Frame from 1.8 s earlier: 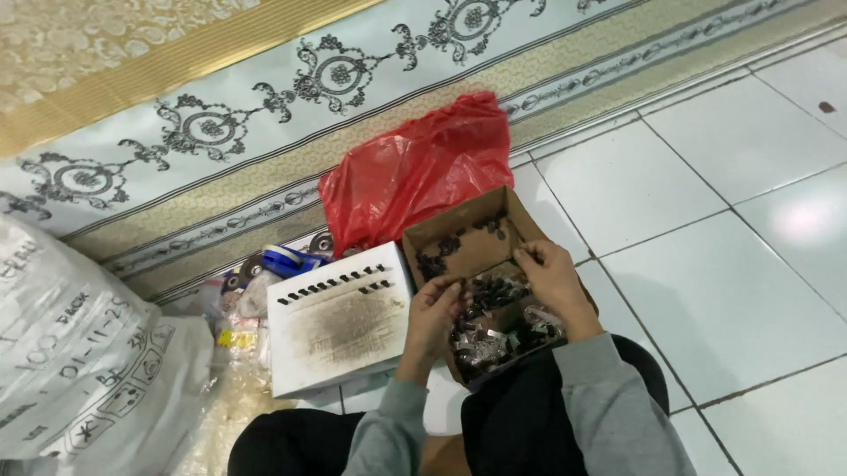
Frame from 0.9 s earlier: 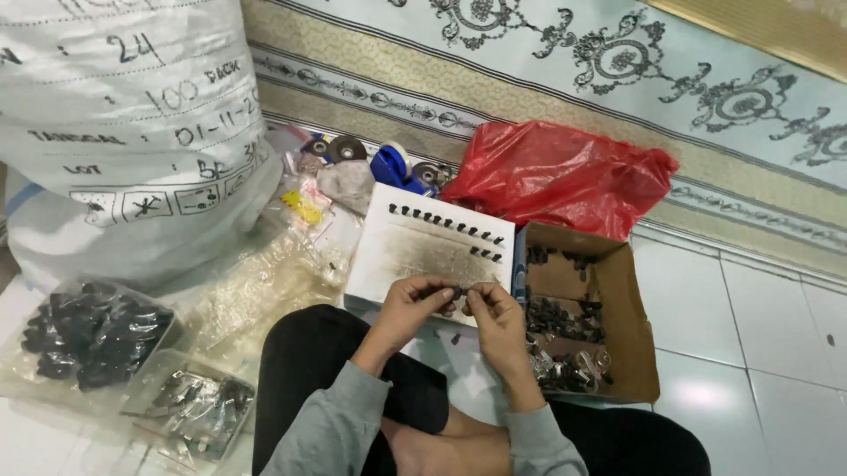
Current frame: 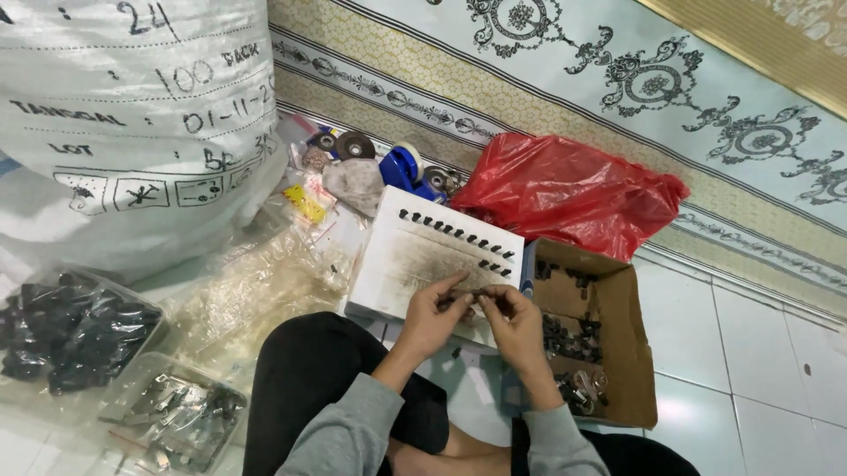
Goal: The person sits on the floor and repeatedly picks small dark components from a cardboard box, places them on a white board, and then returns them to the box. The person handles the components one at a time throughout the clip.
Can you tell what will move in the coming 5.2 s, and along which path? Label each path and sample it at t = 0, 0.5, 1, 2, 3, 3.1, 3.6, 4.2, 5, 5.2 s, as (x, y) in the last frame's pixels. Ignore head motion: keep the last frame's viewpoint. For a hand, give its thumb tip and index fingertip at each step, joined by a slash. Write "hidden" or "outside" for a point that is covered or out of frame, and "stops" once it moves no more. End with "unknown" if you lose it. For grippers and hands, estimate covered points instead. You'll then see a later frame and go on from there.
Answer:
small black component: (475, 296) (476, 257) (474, 261) stops
left hand: (473, 298)/(470, 279) (455, 290)/(456, 281) (455, 291)/(458, 283) (523, 345)/(526, 343) (548, 310)/(542, 313) (569, 317)/(564, 312) (616, 324)/(606, 323) (503, 300)/(503, 299) (571, 335)/(564, 325) (569, 337)/(568, 329)
right hand: (482, 297)/(482, 291) (482, 261)/(482, 255) (483, 267)/(484, 253) (572, 357)/(573, 343) (618, 337)/(611, 328) (619, 339)/(609, 330) (634, 331)/(625, 329) (639, 324)/(626, 325) (587, 339)/(580, 347) (588, 342)/(580, 348)

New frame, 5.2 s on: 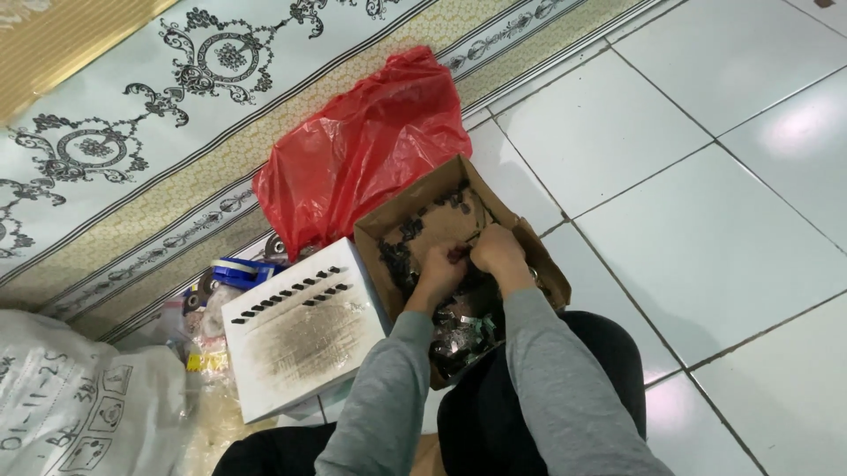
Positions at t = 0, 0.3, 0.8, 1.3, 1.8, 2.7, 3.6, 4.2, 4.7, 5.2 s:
small black component: hidden hidden hidden (311, 353) (289, 373) (284, 374) (264, 378) (275, 323) (298, 305) (298, 304)
left hand: (471, 258)/(472, 247) (480, 261)/(480, 253) (453, 263)/(456, 259) (307, 360)/(310, 344) (292, 374)/(293, 360) (286, 376)/(287, 363) (268, 374)/(267, 362) (257, 363)/(262, 348) (262, 357)/(266, 345) (262, 357)/(270, 346)
right hand: (482, 252)/(485, 260) (484, 251)/(490, 257) (485, 255)/(489, 264) (383, 318)/(385, 313) (291, 373)/(294, 372) (291, 375)/(290, 377) (267, 377)/(269, 384) (281, 320)/(283, 314) (307, 304)/(304, 296) (309, 305)/(303, 296)

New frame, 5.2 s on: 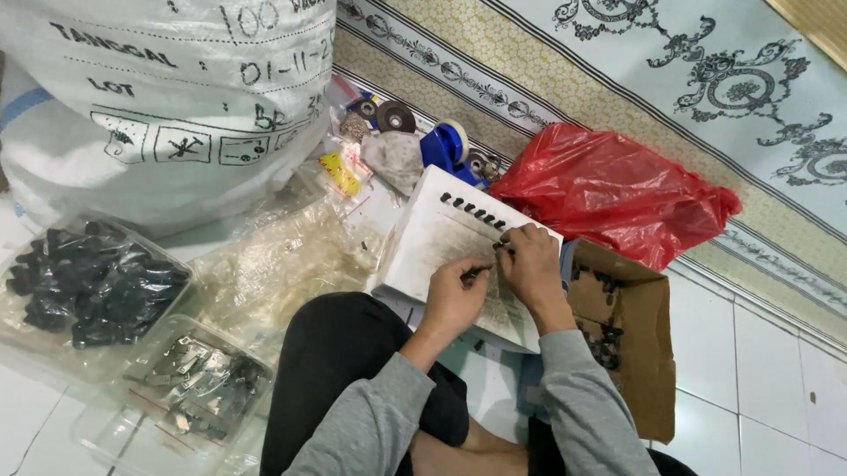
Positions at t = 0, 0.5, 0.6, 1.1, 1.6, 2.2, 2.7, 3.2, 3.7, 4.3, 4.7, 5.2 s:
left hand: (487, 270)/(489, 265) (485, 272)/(488, 263) (484, 273)/(486, 262) (524, 316)/(514, 340) (568, 331)/(566, 329) (595, 297)/(601, 291) (599, 301)/(601, 298) (595, 341)/(597, 333) (588, 369)/(584, 362) (580, 386)/(574, 381) (571, 390)/(564, 392) (529, 325)/(529, 314)
right hand: (501, 253)/(506, 243) (553, 265)/(560, 253) (590, 288)/(593, 272) (606, 388)/(602, 382) (636, 364)/(629, 356) (646, 351)/(633, 343) (652, 350)/(636, 346) (638, 355)/(623, 349) (594, 365)/(586, 371) (609, 381)/(594, 381) (592, 391)/(585, 393) (575, 354)/(565, 351)

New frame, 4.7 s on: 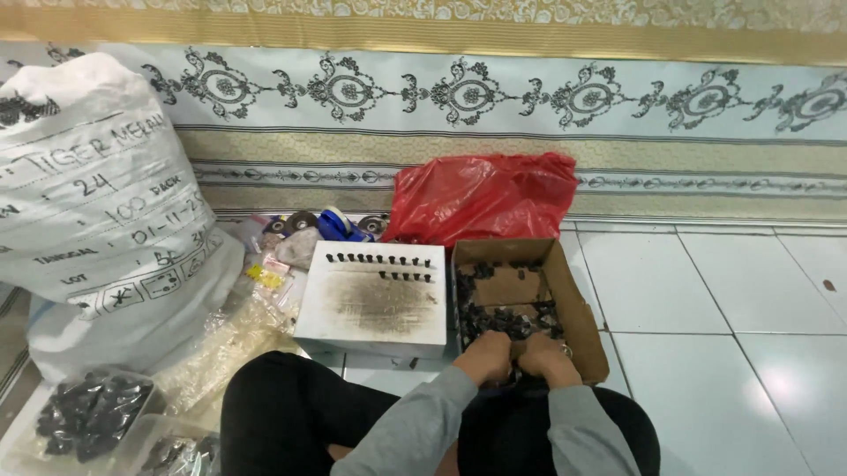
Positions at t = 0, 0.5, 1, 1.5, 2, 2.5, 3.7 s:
small black component: hidden (382, 306) (364, 304) (367, 307) (344, 290) (350, 270) (362, 273)
left hand: (505, 363)/(498, 368) (391, 311)/(396, 305) (386, 311)/(390, 303) (388, 313)/(392, 306) (372, 297)/(376, 286) (344, 290)/(350, 281) (373, 310)/(358, 322)
right hand: (525, 357)/(529, 364) (450, 321)/(446, 324) (397, 308)/(396, 310) (397, 313)/(397, 314) (385, 297)/(388, 293) (382, 274)/(382, 270) (490, 303)/(502, 297)

